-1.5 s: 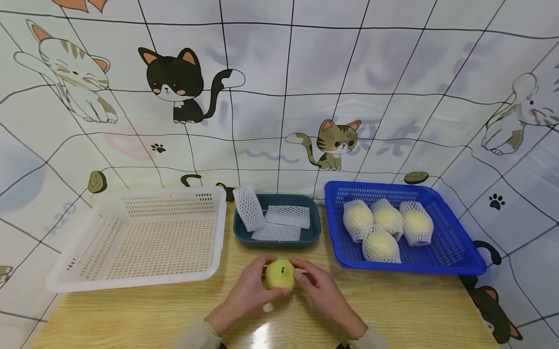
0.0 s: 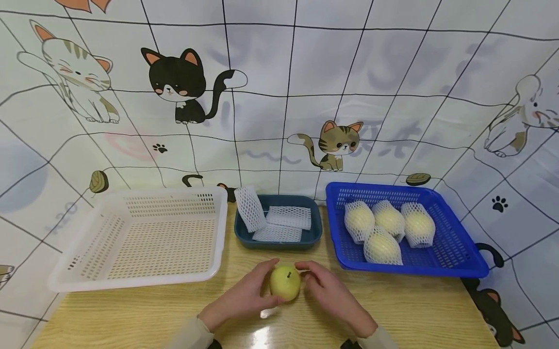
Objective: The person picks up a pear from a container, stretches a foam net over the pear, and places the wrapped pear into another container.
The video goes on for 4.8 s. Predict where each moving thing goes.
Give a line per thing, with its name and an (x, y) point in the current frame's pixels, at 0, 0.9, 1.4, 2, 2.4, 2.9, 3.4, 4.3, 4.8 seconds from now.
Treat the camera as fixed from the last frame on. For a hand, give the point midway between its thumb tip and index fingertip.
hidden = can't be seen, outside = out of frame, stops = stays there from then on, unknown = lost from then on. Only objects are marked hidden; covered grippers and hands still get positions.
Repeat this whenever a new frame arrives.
white foam net sleeve: (250, 209) (250, 209) (254, 208) (257, 211) (258, 202) (268, 205) (274, 214) (279, 232) (289, 267)
left hand: (284, 277) (261, 201) (264, 193) (256, 190) (248, 181) (251, 186) (253, 198) (273, 229) (263, 230)
right hand: (304, 270) (304, 249) (300, 249) (302, 249) (305, 248) (302, 242) (298, 236) (303, 232) (304, 236)

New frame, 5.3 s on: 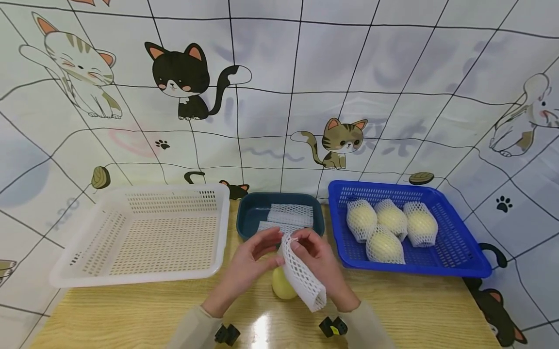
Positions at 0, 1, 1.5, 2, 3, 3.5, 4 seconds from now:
white foam net sleeve: (301, 272) (292, 272) (291, 272) (295, 267) (286, 277) stops
left hand: (286, 243) (282, 251) (286, 252) (286, 251) (280, 258) (278, 263) (278, 265)
right hand: (296, 242) (303, 247) (302, 242) (306, 241) (303, 255) stops

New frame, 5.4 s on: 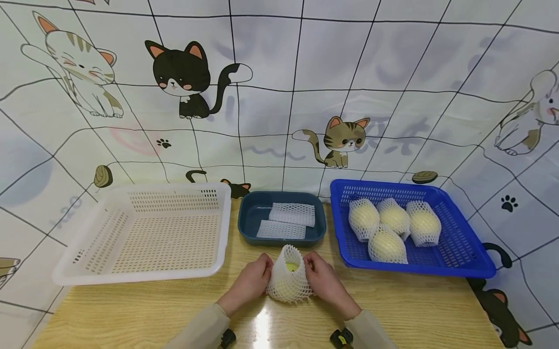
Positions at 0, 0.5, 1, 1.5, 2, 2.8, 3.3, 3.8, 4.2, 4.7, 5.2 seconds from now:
yellow pear: (289, 280) (287, 284) (287, 284) (288, 284) (287, 284) (287, 284) (288, 284) (288, 284) (289, 269) (284, 258) (282, 253)
white foam net sleeve: (289, 276) (287, 280) (287, 282) (288, 283) (287, 283) (287, 282) (287, 282) (288, 282) (289, 269) (284, 258) (281, 253)
left hand: (275, 269) (272, 267) (273, 268) (272, 267) (272, 269) (288, 278) (290, 283) (290, 284) (288, 266) (282, 255) (280, 250)
right hand: (306, 264) (307, 270) (306, 274) (306, 275) (306, 278) (299, 278) (294, 285) (295, 284) (300, 268) (305, 261) (301, 267)

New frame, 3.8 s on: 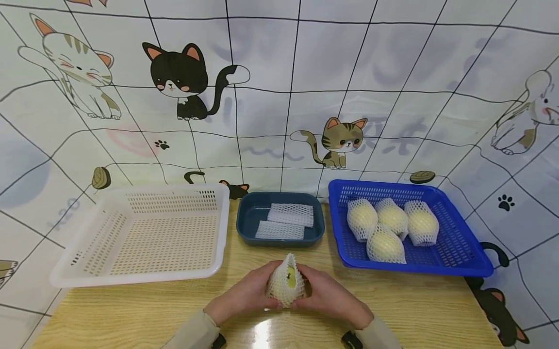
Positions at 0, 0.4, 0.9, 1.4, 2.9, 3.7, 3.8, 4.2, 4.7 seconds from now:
yellow pear: (286, 284) (287, 269) (283, 259) (280, 254) (283, 252) (291, 253) (295, 253) (306, 251) (341, 242)
white foam net sleeve: (286, 282) (287, 269) (283, 259) (280, 254) (283, 253) (291, 253) (295, 253) (306, 251) (341, 242)
left hand: (289, 284) (287, 266) (280, 255) (279, 251) (282, 246) (287, 255) (288, 256) (283, 249) (311, 264)
right hand: (293, 285) (299, 269) (303, 261) (299, 268) (308, 247) (303, 245) (303, 244) (312, 241) (349, 233)

